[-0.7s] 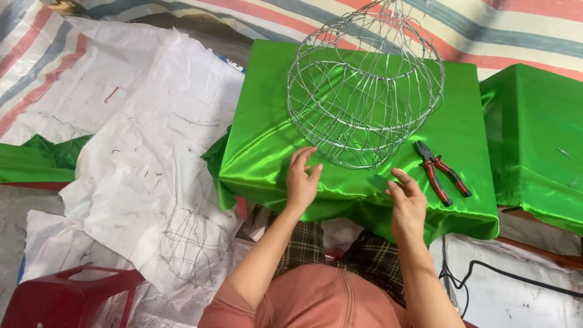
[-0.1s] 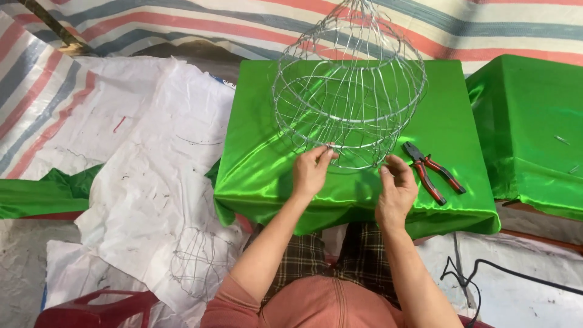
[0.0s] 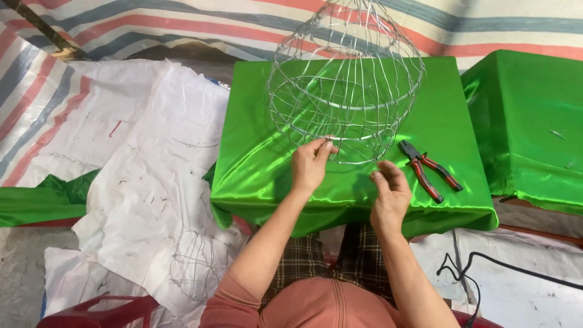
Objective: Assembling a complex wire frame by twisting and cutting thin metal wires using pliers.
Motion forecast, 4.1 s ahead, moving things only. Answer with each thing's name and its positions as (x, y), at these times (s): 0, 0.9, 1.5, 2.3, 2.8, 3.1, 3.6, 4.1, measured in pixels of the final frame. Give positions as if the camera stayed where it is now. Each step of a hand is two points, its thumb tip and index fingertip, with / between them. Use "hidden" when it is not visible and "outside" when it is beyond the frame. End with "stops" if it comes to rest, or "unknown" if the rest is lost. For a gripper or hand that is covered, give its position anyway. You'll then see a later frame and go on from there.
large silver wire basket frame: (346, 86) (351, 94) (346, 90) (348, 75) (348, 71) (342, 78) (336, 94) (345, 94)
left hand: (329, 147)/(335, 148) (331, 172)/(303, 146) (337, 162)/(296, 139) (351, 134)/(338, 122) (355, 99)/(348, 82) (352, 106)/(345, 89) (343, 177)/(311, 155) (332, 168)/(315, 150)
right hand: (375, 172)/(384, 161) (377, 159)/(375, 154) (371, 158)/(368, 157) (361, 124)/(361, 123) (399, 131)/(403, 122) (369, 159)/(365, 153) (370, 159)/(360, 165) (371, 163)/(364, 170)

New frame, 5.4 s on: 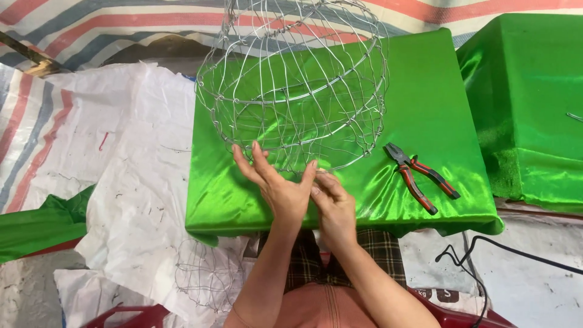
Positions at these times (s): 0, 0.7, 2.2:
large silver wire basket frame: (292, 87) (301, 79) (305, 89)
left hand: (316, 159)/(251, 140) (315, 161)/(266, 135) (308, 160)/(265, 131)
right hand: (311, 186)/(312, 177) (326, 137)/(329, 141) (356, 146)/(345, 144)

